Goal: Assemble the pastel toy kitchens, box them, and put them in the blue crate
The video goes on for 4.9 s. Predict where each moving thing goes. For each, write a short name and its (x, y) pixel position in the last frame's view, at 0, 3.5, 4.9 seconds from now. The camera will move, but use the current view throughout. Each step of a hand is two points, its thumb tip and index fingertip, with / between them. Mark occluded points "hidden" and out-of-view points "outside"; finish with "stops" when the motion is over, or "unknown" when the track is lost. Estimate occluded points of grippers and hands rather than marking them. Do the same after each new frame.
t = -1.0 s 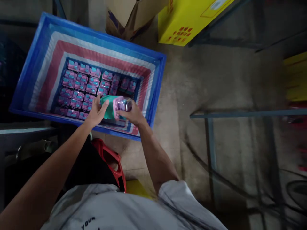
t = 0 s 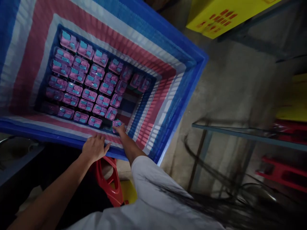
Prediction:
right hand: (114, 127)/(120, 125) (111, 136)/(114, 126) unknown

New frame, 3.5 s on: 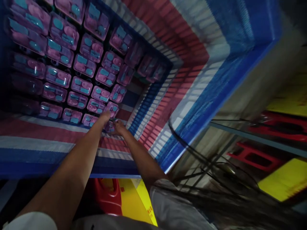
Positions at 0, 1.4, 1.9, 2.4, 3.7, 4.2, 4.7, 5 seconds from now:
pink and teal toy kitchen with clear lid: (110, 127) hidden (104, 122) (103, 124) stops

